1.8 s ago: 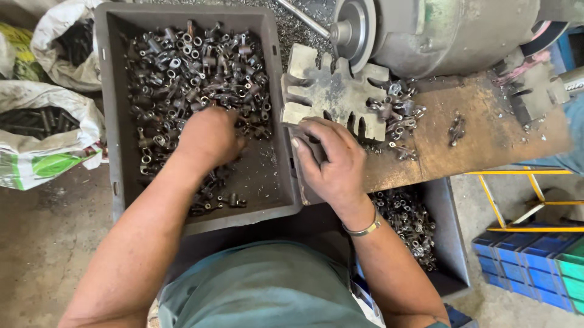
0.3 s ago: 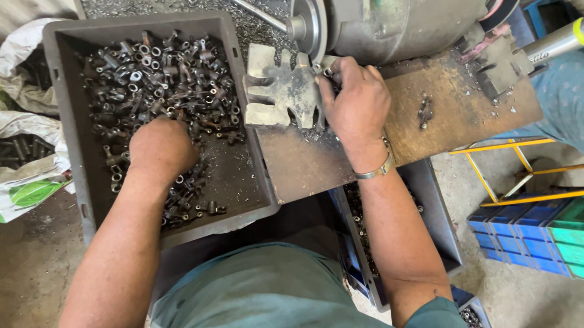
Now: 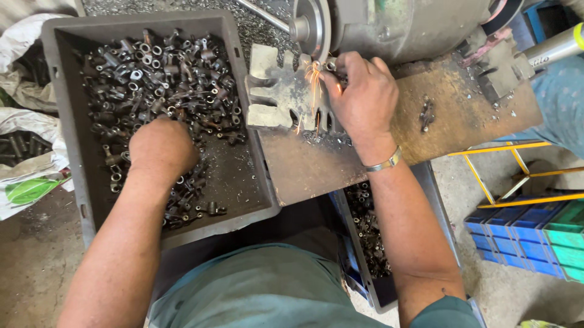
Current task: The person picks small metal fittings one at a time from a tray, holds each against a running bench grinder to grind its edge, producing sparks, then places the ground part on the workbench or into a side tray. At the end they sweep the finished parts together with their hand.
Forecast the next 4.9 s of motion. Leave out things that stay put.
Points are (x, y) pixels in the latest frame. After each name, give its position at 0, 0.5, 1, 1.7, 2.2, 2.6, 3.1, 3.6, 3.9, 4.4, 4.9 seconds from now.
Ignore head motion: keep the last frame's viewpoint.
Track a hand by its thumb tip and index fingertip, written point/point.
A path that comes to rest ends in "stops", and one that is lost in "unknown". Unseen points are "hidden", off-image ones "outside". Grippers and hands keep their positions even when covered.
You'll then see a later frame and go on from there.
small metal fitting: (326, 67) (348, 85) (360, 86) hidden hidden hidden hidden hidden hidden hidden hidden
small metal fitting: hidden (199, 128) (198, 105) (249, 133) (327, 75) (327, 68) (352, 72) hidden hidden hidden hidden
small metal fitting: hidden hidden hidden hidden hidden hidden hidden (253, 144) (329, 87) (326, 67) (325, 88)
left hand: (183, 145)/(177, 140) (201, 135)/(190, 113) (206, 113)/(202, 99) (238, 142)/(241, 120) (202, 165)/(201, 159) (200, 162)/(203, 157) (205, 161)/(204, 157) (247, 147)/(251, 128) (240, 136)/(235, 126) (237, 141)/(232, 132) (232, 143)/(231, 126)
right hand: (324, 73)/(341, 67) (357, 73)/(376, 65) (356, 90)/(360, 76) (257, 144)/(265, 128) (317, 82)/(336, 69) (323, 75)/(347, 68) (345, 85)/(363, 77) (249, 154)/(258, 135) (320, 97)/(342, 84) (326, 76)/(349, 69) (318, 92)/(332, 89)

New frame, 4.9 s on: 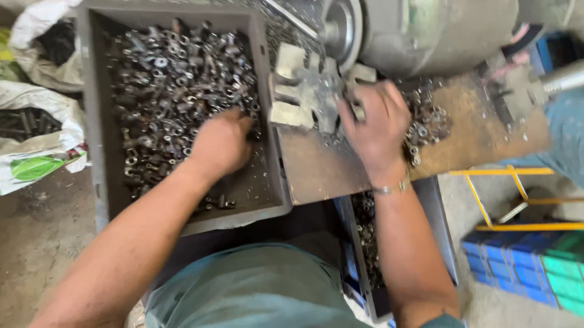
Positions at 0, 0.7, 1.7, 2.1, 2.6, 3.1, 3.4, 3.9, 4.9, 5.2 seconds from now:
small metal fitting: hidden (272, 134) (349, 77) (343, 72) (358, 98) hidden hidden hidden hidden hidden
small metal fitting: hidden hidden hidden hidden hidden (210, 93) (263, 137) (347, 94) (329, 93) (388, 101)
left hand: (247, 140)/(248, 123) (263, 123)/(269, 118) (246, 130)/(240, 117) (256, 143)/(253, 133) (184, 96)/(181, 87) (219, 104)/(207, 86) (268, 141)/(273, 125) (225, 96)/(221, 88) (165, 100)/(157, 94) (207, 99)/(203, 77)
right hand: (340, 98)/(355, 96) (279, 149)/(296, 125) (348, 85)/(372, 78) (336, 76)/(355, 71) (361, 108)/(379, 105) (308, 134)/(323, 127) (257, 153)/(271, 128) (342, 99)/(360, 87) (333, 102)/(345, 96) (383, 114)/(403, 110)

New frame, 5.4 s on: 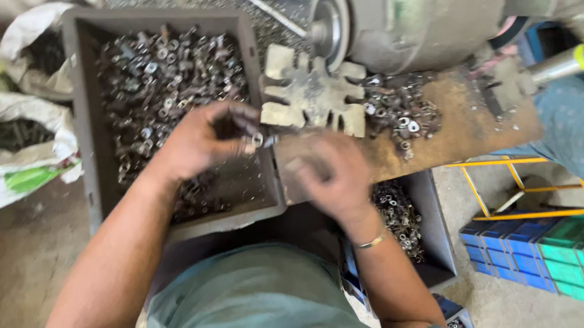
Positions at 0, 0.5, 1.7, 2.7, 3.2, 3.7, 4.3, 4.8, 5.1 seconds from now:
small metal fitting: (259, 140) (329, 97) (304, 125) (369, 106) (364, 109) (345, 145) (294, 208) (286, 205) (279, 210)
small metal fitting: hidden hidden hidden (181, 89) (225, 137) (248, 195) (263, 205) (261, 201) (260, 209)
left hand: (250, 151)/(255, 119) (254, 138)/(259, 107) (230, 122)/(224, 104) (191, 91)/(190, 82) (240, 144)/(236, 143) (265, 195)/(264, 186) (283, 210)/(272, 203) (268, 205)/(258, 194) (259, 190)/(246, 206)
right hand: (297, 163)/(310, 143) (322, 104)/(341, 88) (309, 135)/(320, 136) (373, 109)/(381, 97) (361, 118)/(372, 103) (337, 151)/(363, 127) (286, 216)/(297, 191) (279, 214)/(288, 181) (275, 219)/(286, 183)

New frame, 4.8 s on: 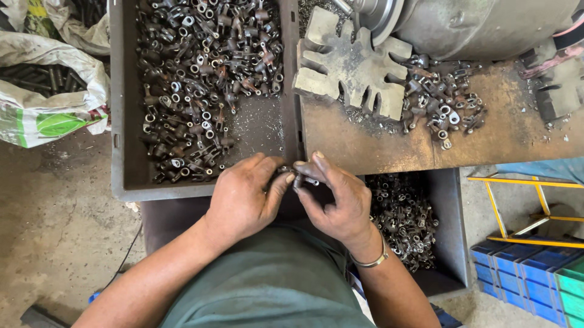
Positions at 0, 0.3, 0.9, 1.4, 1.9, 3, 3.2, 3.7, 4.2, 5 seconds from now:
small metal fitting: (308, 179) (299, 183) (337, 175) hidden hidden hidden hidden hidden hidden hidden
small metal fitting: (282, 171) (279, 181) (277, 177) (292, 181) (381, 53) (382, 45) (367, 62) hidden hidden hidden
small metal fitting: hidden hidden hidden hidden hidden hidden hidden (340, 137) (384, 59) (382, 53)
left hand: (289, 176)/(281, 164) (282, 161)/(266, 175) (262, 200)/(281, 126) (269, 193)/(309, 152) (193, 92)/(208, 75) (202, 91)/(200, 70) (206, 75)/(198, 59) (334, 129)/(337, 120) (218, 103)/(205, 84) (194, 105)/(182, 99)
right hand: (298, 189)/(315, 154) (293, 194)/(312, 155) (333, 171)/(343, 157) (300, 192)/(307, 181) (370, 60)/(393, 47) (366, 51)/(397, 44) (358, 71)/(380, 60) (345, 144)/(360, 132) (374, 70)/(394, 58) (376, 62)/(399, 60)

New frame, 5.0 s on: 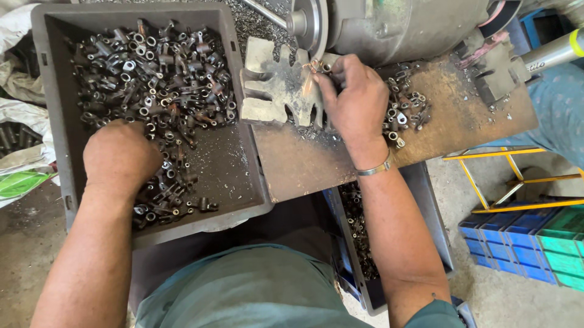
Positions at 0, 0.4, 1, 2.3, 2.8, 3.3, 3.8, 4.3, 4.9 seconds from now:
small metal fitting: hidden hidden (260, 155) (318, 65) hidden hidden hidden hidden hidden
small metal fitting: hidden hidden hidden hidden (289, 148) (332, 74) (329, 62) (361, 65) hidden
small metal fitting: hidden hidden hidden hidden hidden hidden hidden (167, 83) (253, 116)
left hand: (150, 143)/(138, 140) (149, 135)/(140, 127) (261, 161)/(263, 136) (129, 84)/(120, 77) (274, 154)/(282, 133) (169, 104)/(147, 93) (161, 113)/(147, 101) (183, 89)/(181, 76) (238, 121)/(246, 105)
right hand: (318, 77)/(338, 72) (310, 68)/(329, 61) (273, 183)/(285, 153) (304, 74)/(323, 60) (292, 163)/(309, 137) (321, 82)/(342, 63) (318, 70)/(344, 58) (354, 82)/(368, 77) (260, 128)/(274, 112)

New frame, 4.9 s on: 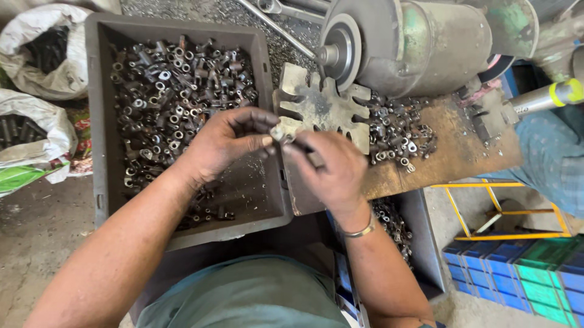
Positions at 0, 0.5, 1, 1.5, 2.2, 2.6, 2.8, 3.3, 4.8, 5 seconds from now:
small metal fitting: (283, 135) (346, 96) (352, 94) (326, 141) (393, 124) hidden hidden hidden hidden hidden
small metal fitting: hidden hidden hidden hidden hidden (243, 133) (254, 146) (346, 103) (396, 143) (382, 156)
left hand: (268, 139)/(275, 124) (262, 133)/(262, 118) (229, 101)/(228, 92) (209, 147)/(207, 138) (209, 132)/(206, 136) (235, 133)/(232, 126) (259, 155)/(254, 140) (264, 142)/(257, 135) (233, 120)/(235, 119) (234, 121)/(236, 119)
right hand: (288, 146)/(304, 134) (339, 102)/(361, 90) (344, 97)/(369, 92) (332, 144)/(346, 145) (382, 135)/(404, 130) (322, 150)/(337, 154) (280, 179)/(300, 151) (337, 110)/(358, 92) (384, 127)/(401, 124) (369, 143)/(386, 137)

